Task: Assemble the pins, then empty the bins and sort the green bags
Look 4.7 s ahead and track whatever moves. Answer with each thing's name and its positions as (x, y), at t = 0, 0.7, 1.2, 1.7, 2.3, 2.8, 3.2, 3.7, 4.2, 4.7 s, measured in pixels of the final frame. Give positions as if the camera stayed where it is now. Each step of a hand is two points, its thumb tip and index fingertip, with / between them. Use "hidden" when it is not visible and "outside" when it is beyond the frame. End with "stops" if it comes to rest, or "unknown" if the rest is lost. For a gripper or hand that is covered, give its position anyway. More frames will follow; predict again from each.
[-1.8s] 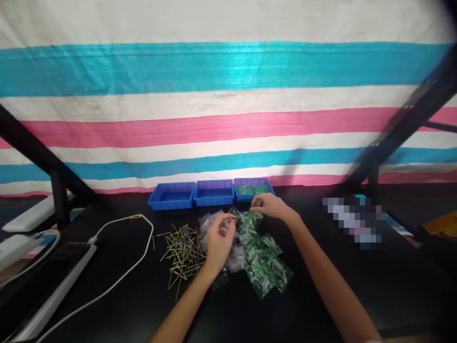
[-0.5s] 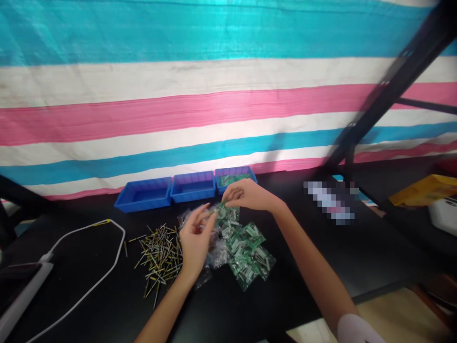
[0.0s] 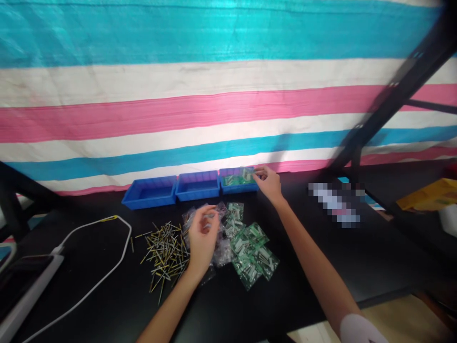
small green plastic bag: (246, 175) (239, 180) (235, 183) (235, 183) (235, 183) (235, 183) hidden hidden hidden hidden
small green plastic bag: (236, 212) (236, 212) (236, 212) (233, 214) (234, 203) (223, 214) (214, 203) (245, 175) stops
left hand: (218, 215)/(215, 209) (221, 218)/(220, 213) (223, 220)/(224, 214) (221, 224)/(227, 221) (222, 222)/(223, 214) (225, 219)/(222, 214) (218, 215)/(212, 206) (223, 218)/(221, 212) (226, 220)/(224, 216) (226, 221)/(225, 217)
right hand: (254, 175)/(254, 172) (247, 181)/(245, 179) (242, 187)/(240, 185) (236, 213)/(237, 204) (241, 207)/(245, 202) (233, 215)/(234, 211) (227, 195)/(229, 192) (251, 172)/(252, 170) (252, 176)/(250, 171) (253, 177)/(249, 172)

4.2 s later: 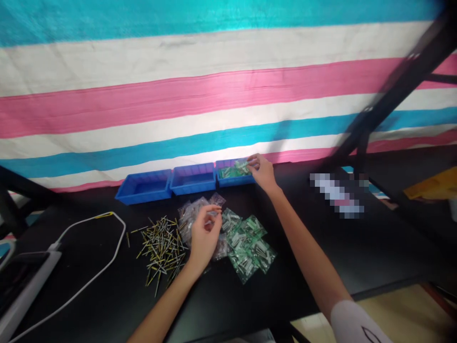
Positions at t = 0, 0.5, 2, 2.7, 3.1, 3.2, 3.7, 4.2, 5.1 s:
small green plastic bag: (230, 219) (230, 219) (228, 220) (229, 208) (216, 211) (218, 213) (222, 195) (228, 171) (227, 174)
left hand: (221, 214)/(219, 210) (221, 215)/(220, 211) (215, 211)/(215, 208) (224, 213)/(219, 202) (222, 213)/(217, 211) (223, 215)/(219, 213) (210, 207)/(208, 198) (217, 212)/(214, 202) (258, 259)/(260, 254)
right hand: (249, 167)/(247, 162) (251, 168)/(246, 163) (230, 225)/(226, 210) (231, 201)/(236, 202) (228, 209)/(220, 207) (228, 208)/(223, 211) (227, 191)/(222, 186) (235, 170)/(229, 162) (228, 180)/(226, 172)

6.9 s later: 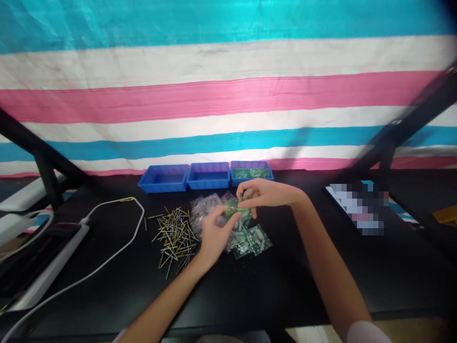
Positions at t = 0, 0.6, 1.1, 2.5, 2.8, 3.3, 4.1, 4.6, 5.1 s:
small green plastic bag: (237, 208) (235, 204) (229, 199) (259, 172) (257, 173) (260, 172) hidden hidden hidden
left hand: (239, 213)/(237, 213) (228, 214)/(231, 217) (225, 210)/(223, 210) (231, 209)/(236, 212) (231, 210)/(235, 210) (261, 248)/(260, 227) (212, 198)/(210, 202) (200, 199)/(207, 204) (217, 204)/(215, 202)
right hand: (241, 209)/(241, 205) (244, 202)/(243, 208) (241, 200)/(237, 203) (266, 167)/(264, 168) (270, 171)/(265, 171) (272, 162)/(267, 160) (216, 193)/(212, 184) (209, 201)/(209, 190) (219, 206)/(218, 203)

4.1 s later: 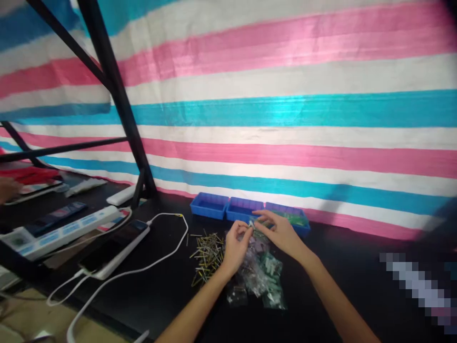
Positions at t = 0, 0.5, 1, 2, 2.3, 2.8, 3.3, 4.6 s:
small green plastic bag: (252, 226) (252, 227) (250, 233) (263, 238) (284, 213) (282, 215) (280, 215) (282, 218)
small green plastic bag: hidden hidden hidden (272, 262) (272, 262) (272, 262) (272, 262) (268, 248)
left hand: (253, 227)/(249, 231) (245, 224)/(247, 232) (258, 233)/(256, 231) (260, 236)/(257, 235) (257, 230)/(252, 222) (274, 246)/(270, 252) (307, 324)/(315, 316) (270, 284)/(271, 279)
right hand: (258, 223)/(254, 215) (251, 228)/(251, 220) (260, 235)/(258, 232) (271, 239)/(266, 237) (286, 209)/(281, 206) (282, 212)/(280, 213) (285, 212)/(283, 209) (270, 256)/(276, 253)

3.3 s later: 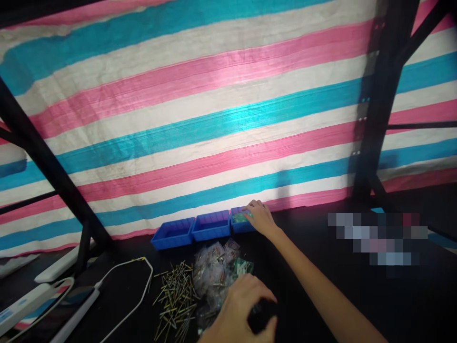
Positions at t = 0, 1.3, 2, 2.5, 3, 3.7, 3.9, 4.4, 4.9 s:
small green plastic bag: (243, 268) (236, 256) (214, 264) (209, 268) (207, 276) (256, 226) (245, 220) (237, 220) (238, 219)
left hand: (273, 320)/(278, 307) (239, 294)/(240, 288) (212, 271)/(206, 253) (210, 274)/(209, 266) (204, 273)/(207, 270) (202, 277)/(207, 278) (203, 283)/(207, 285) (200, 281)/(204, 284) (203, 280)/(208, 283)
right hand: (244, 214)/(243, 211) (240, 264)/(246, 257) (217, 258)/(220, 254) (214, 271)/(215, 262) (223, 271)/(212, 275) (262, 221)/(267, 218) (251, 216)/(256, 214) (242, 215)/(244, 214) (242, 217)/(243, 217)

